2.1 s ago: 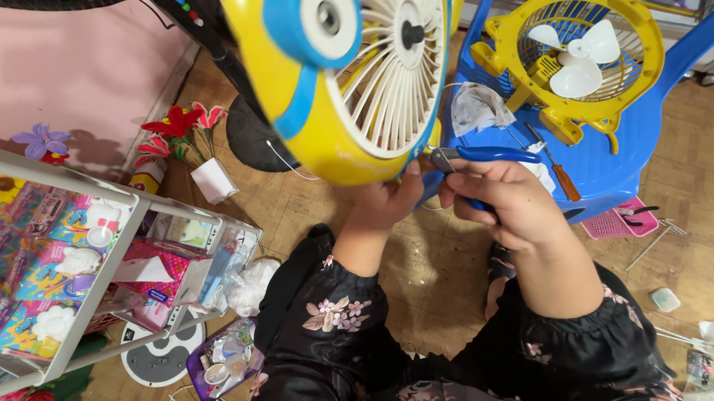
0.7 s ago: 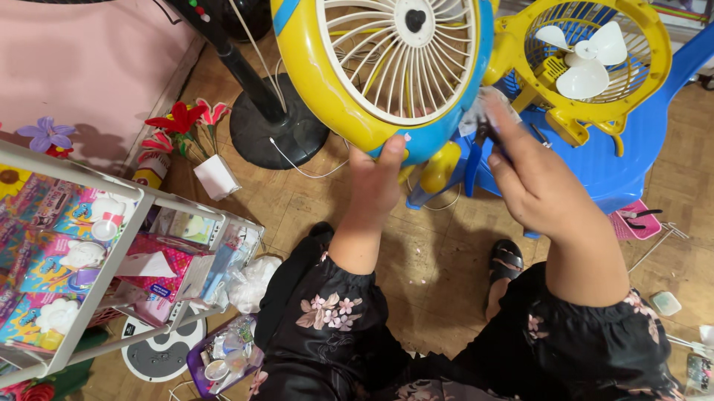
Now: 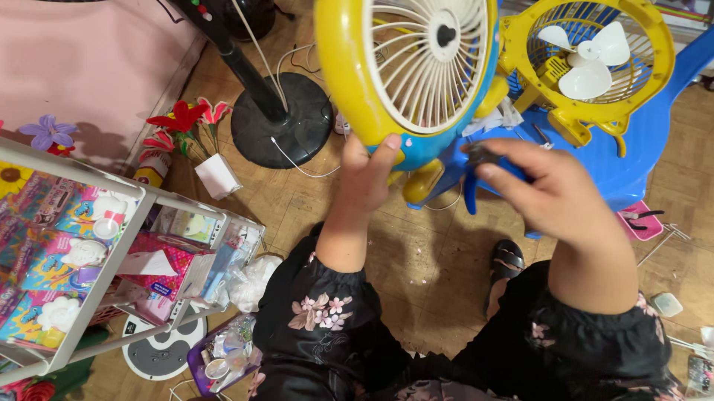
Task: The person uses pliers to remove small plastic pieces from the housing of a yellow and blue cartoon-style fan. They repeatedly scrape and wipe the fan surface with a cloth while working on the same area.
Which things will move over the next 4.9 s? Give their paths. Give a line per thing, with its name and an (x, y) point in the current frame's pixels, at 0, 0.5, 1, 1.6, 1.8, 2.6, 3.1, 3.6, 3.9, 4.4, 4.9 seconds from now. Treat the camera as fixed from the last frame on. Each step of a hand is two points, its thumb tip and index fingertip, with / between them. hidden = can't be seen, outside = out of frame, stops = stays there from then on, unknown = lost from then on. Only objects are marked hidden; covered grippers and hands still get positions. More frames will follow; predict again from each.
yellow and blue cartoon fan front cover: (411, 61) (437, 81) (434, 82) (441, 91) (437, 80) (432, 85) (437, 94) (446, 106) (428, 71) (415, 54) (427, 63)
blue-handled pliers: (482, 169) (457, 175) (457, 176) (454, 166) (473, 150) (459, 165) (460, 170) (450, 160) (471, 166) (455, 173) (455, 176)
left hand: (395, 139)/(400, 115) (416, 143)/(419, 128) (423, 145)/(420, 133) (411, 132)/(423, 124) (405, 131)/(415, 115) (404, 134)/(415, 117) (408, 138)/(420, 124) (409, 140)/(424, 129) (404, 131)/(412, 116) (393, 138)/(399, 111) (410, 151)/(415, 132)
right hand: (487, 172)/(480, 146) (456, 177)/(449, 155) (457, 176)/(453, 155) (455, 170)/(448, 151) (478, 150)/(479, 130) (450, 181)/(443, 133) (450, 183)/(448, 146) (457, 169)/(448, 142) (450, 179)/(453, 137) (444, 188)/(445, 144) (446, 189)/(446, 147)

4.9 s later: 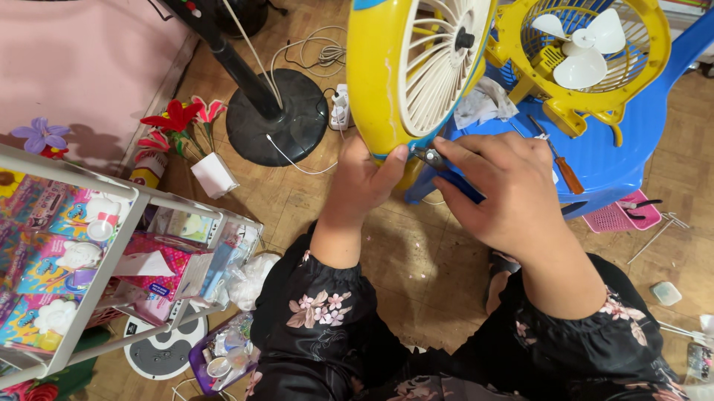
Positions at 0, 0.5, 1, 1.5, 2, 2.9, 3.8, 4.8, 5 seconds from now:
yellow and blue cartoon fan front cover: (419, 58) (441, 72) (434, 60) (453, 53) (459, 50) (408, 64) (426, 69) (429, 68) (432, 68)
blue-handled pliers: (450, 173) (454, 182) (475, 164) (566, 161) (500, 168) (456, 167) (448, 152) stops
left hand: (403, 148)/(409, 129) (419, 161)/(413, 143) (417, 155)/(418, 139) (435, 148)/(439, 132) (427, 133)/(435, 110) (389, 145)/(397, 121) (406, 141)/(409, 125) stops
right hand: (441, 187)/(440, 144) (445, 196)/(444, 158) (472, 184)/(458, 149) (552, 171)/(577, 152) (484, 179)/(497, 136) (446, 181)/(449, 142) (457, 169)/(451, 141) stops

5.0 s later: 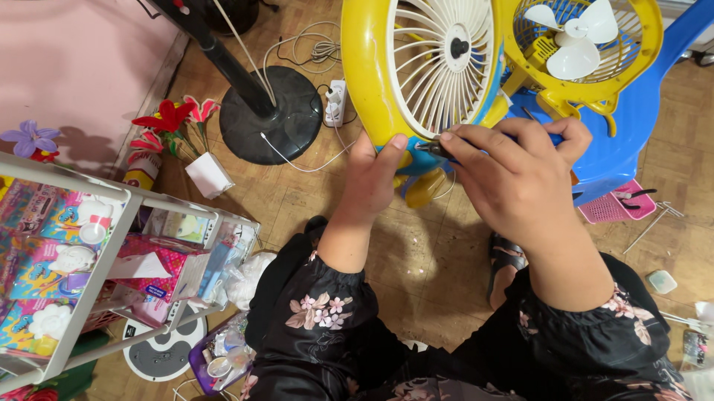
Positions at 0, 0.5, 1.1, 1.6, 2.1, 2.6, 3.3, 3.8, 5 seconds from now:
yellow and blue cartoon fan front cover: (423, 61) (414, 58) (402, 51) (385, 51) (383, 50) (367, 48) (384, 54) stops
blue-handled pliers: (444, 150) (449, 158) (465, 160) (452, 171) (452, 170) (463, 169) (454, 173) stops
right hand: (455, 165)/(447, 139) (444, 169)/(447, 139) (451, 174)/(457, 138) (440, 183)/(441, 146) (440, 182)/(444, 149) (447, 179)/(454, 142) (441, 179)/(446, 146) stops

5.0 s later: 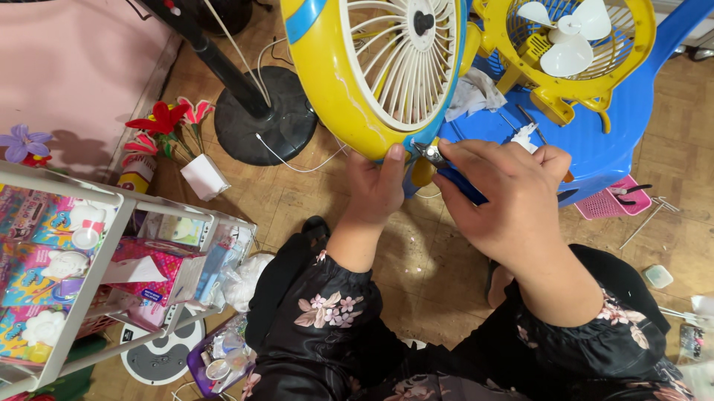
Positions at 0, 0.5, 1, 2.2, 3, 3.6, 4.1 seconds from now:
yellow and blue cartoon fan front cover: (377, 50) (390, 54) (398, 54) (383, 49) (387, 57) (381, 54) (394, 58)
blue-handled pliers: (453, 173) (453, 168) (455, 166) (458, 170) (456, 173) (453, 157) (444, 152)
left hand: (397, 147)/(402, 123) (398, 149)/(405, 123) (398, 147)/(405, 120) (381, 139)/(384, 110) (405, 156)/(406, 135) (400, 147)/(403, 123) (404, 145)/(410, 136)
right hand: (439, 183)/(442, 149) (443, 178)/(448, 149) (445, 174)/(449, 142) (446, 183)/(450, 145) (442, 183)/(447, 151) (448, 169)/(450, 140) (455, 163)/(453, 143)

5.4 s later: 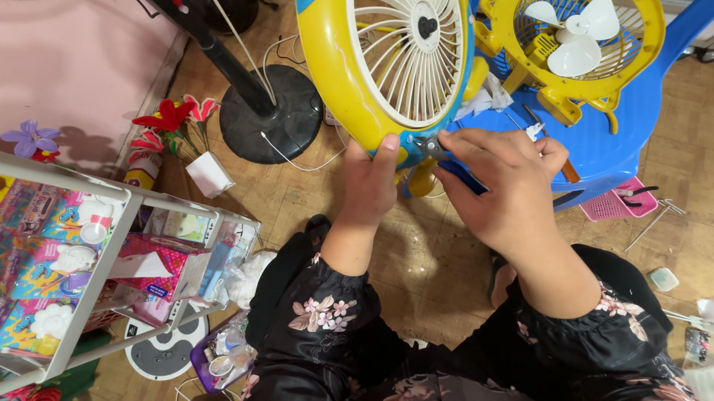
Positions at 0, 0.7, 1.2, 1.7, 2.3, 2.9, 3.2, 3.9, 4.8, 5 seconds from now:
yellow and blue cartoon fan front cover: (388, 53) (383, 53) (352, 50) (356, 40) (362, 42) (360, 40) (358, 39) (356, 48) (341, 44) (357, 41)
blue-handled pliers: (452, 165) (475, 143) (483, 125) hidden hidden (516, 130) (516, 130) (516, 130) (495, 127) (504, 133)
stained white wiping cloth: (486, 97) (486, 97) (486, 97) (489, 83) (489, 79) (450, 106) (457, 97) (451, 117) (480, 91) (480, 91)
left hand: (391, 137)/(398, 119) (393, 140)/(396, 119) (376, 129)/(371, 106) (379, 122)/(371, 96) (376, 129)/(372, 107) (386, 138)/(387, 115) (391, 137)/(394, 119) (388, 136)/(399, 118) (359, 124)/(358, 98) (361, 128)/(360, 98)
right hand: (439, 176)/(444, 140) (454, 157)/(465, 116) (477, 138)/(490, 118) (495, 116)/(489, 104) (492, 86)/(494, 74) (423, 143)/(421, 129) (410, 158)/(404, 139) (417, 158)/(411, 137) (488, 151)/(510, 119) (498, 166)/(524, 127)

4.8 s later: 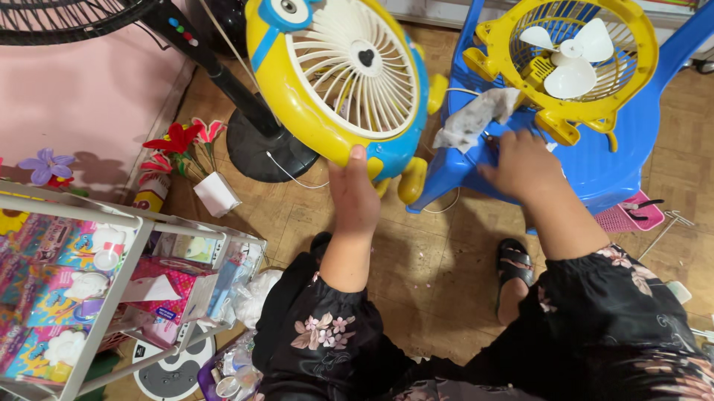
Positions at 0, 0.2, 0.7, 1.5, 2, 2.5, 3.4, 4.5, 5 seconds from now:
yellow and blue cartoon fan front cover: (339, 72) (355, 70) (355, 67) (360, 68) (361, 68) (367, 67) (393, 69) (377, 69) (360, 65)
blue-handled pliers: (492, 145) (501, 150) (550, 135) (462, 176) (465, 174) (464, 172) (453, 166) (449, 164) (451, 159)
left hand: (357, 147)/(357, 122) (359, 151)/(359, 122) (376, 157)/(382, 133) (391, 158)/(391, 143) (395, 157)/(396, 141) (394, 158)/(395, 138) (374, 145)/(384, 125) (384, 149)/(390, 129) (368, 144)/(369, 123)
right hand: (486, 168)/(506, 137) (496, 183)/(521, 144) (532, 172)/(555, 112) (471, 216)/(458, 159) (472, 218)/(462, 159) (474, 212)/(461, 155) (464, 196)/(449, 155) (468, 195)/(451, 152) (447, 188)/(450, 132)

